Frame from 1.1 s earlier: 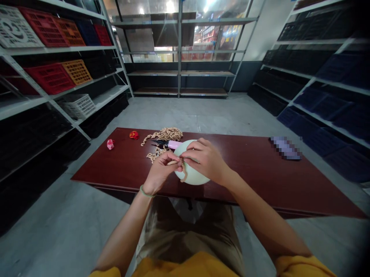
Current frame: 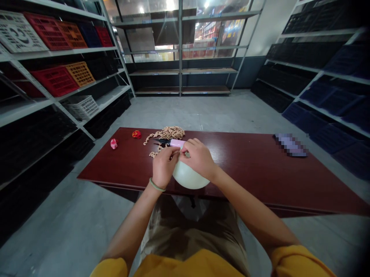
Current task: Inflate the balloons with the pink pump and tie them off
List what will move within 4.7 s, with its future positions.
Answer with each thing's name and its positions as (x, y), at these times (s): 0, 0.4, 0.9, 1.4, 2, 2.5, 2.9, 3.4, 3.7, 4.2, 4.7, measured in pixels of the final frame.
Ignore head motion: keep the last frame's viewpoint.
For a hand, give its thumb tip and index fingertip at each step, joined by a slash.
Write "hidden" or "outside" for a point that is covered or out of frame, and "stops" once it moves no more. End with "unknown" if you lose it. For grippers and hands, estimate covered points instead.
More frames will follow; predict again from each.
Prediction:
white balloon: (191, 168) (193, 169) (197, 172) (198, 172) (198, 171) (198, 170) (189, 153) (195, 122) (202, 121) (208, 124) (215, 114)
short beige string: (180, 155) (179, 155) (180, 160) (186, 161) (184, 158) (182, 155) (183, 154) (177, 143) (188, 150) (197, 154) (203, 132)
left hand: (179, 153)/(183, 150) (177, 153)/(177, 152) (180, 155)/(180, 154) (183, 154)/(181, 154) (183, 152)/(182, 152) (182, 151)/(182, 151) (180, 151)/(179, 150) (176, 139)/(174, 138) (186, 142)/(184, 142) (195, 148)/(196, 149) (172, 142)/(173, 139)
right hand: (184, 153)/(184, 154) (185, 153)/(184, 153) (185, 154)/(184, 156) (189, 152)/(187, 153) (190, 152)/(189, 153) (195, 153)/(193, 154) (200, 153)/(198, 156) (206, 139)/(215, 123) unknown

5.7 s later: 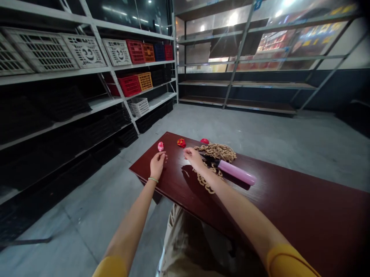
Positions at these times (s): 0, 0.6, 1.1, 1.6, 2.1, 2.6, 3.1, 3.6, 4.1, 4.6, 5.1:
pink printed balloon: (161, 146) (160, 147) (199, 161) (242, 183) (234, 193) (210, 168) (214, 168) (214, 170) (213, 172) (198, 163) (205, 156)
pink hand pump: (234, 171) (234, 171) (234, 171) (234, 171) (230, 169) (267, 218) (258, 219) (250, 217) (252, 219) (258, 231) (252, 225)
left hand: (165, 154)/(166, 153) (151, 154)/(154, 153) (187, 159)/(201, 165) (252, 201)/(253, 204) (239, 194)/(242, 194) (212, 165)/(213, 162) (219, 166)/(220, 164) (218, 168)/(224, 173) (217, 168)/(224, 173) (206, 158)/(211, 164) (214, 163)/(216, 168)
right hand: (184, 154)/(184, 152) (162, 148)/(162, 147) (202, 152)/(199, 153) (246, 169)/(242, 168) (242, 181)/(238, 168) (276, 233)/(270, 206) (266, 236)/(262, 210) (257, 231)/(256, 205) (256, 234)/(255, 206) (264, 247)/(261, 216) (259, 239)/(255, 211)

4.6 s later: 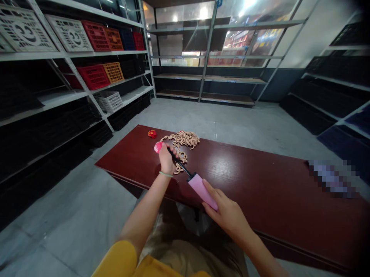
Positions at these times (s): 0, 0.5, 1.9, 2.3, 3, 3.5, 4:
pink printed balloon: (158, 147) (164, 140) (156, 134) (165, 140) (151, 136) (146, 131) (151, 132)
pink hand pump: (202, 191) (198, 188) (200, 192) (194, 184) (198, 187) (188, 179) (190, 178)
left hand: (165, 141)/(169, 147) (172, 145)/(174, 149) (164, 140)/(165, 143) (172, 147)/(174, 151) (162, 141)/(163, 145) (158, 138)/(160, 142) (165, 141)/(167, 146)
right hand: (207, 202)/(205, 180) (202, 197)/(202, 178) (204, 202)/(203, 183) (196, 192)/(195, 182) (201, 197)/(198, 179) (192, 192)/(189, 173) (193, 190)/(190, 172)

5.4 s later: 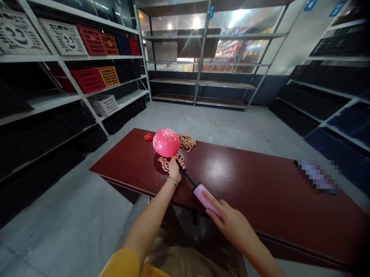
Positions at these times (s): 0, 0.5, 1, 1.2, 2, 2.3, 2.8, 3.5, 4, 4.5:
pink printed balloon: hidden (168, 143) (166, 142) (167, 143) (166, 142) (166, 141) (166, 142) (157, 138) (128, 125) (143, 135)
pink hand pump: (206, 199) (200, 193) (191, 180) (195, 187) (199, 189) (211, 201) (194, 184) (192, 182) (201, 184) (188, 151)
right hand: (210, 210)/(205, 192) (205, 205)/(200, 187) (194, 191)/(190, 175) (199, 198)/(195, 182) (202, 200)/(197, 183) (218, 214)/(211, 192) (194, 194)/(191, 177) (195, 193)/(192, 176) (204, 191)/(203, 175) (195, 158)/(191, 148)

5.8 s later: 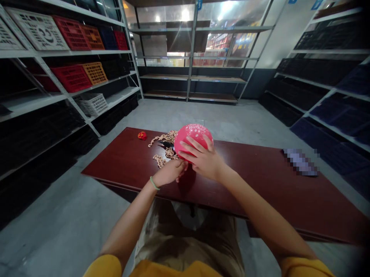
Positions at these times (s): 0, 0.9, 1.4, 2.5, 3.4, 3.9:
pink printed balloon: (193, 143) (206, 172) (199, 204) (187, 205) (149, 186) (169, 185)
left hand: (188, 162)/(185, 171) (185, 160)/(179, 168) (193, 166)/(195, 158) (171, 164)/(171, 165) (128, 171)/(129, 172) (153, 163)/(154, 164)
right hand: (192, 162)/(179, 154) (189, 163)/(188, 163) (189, 167)/(188, 175) (172, 171)/(170, 177) (154, 156)/(157, 160) (168, 135)/(167, 138)

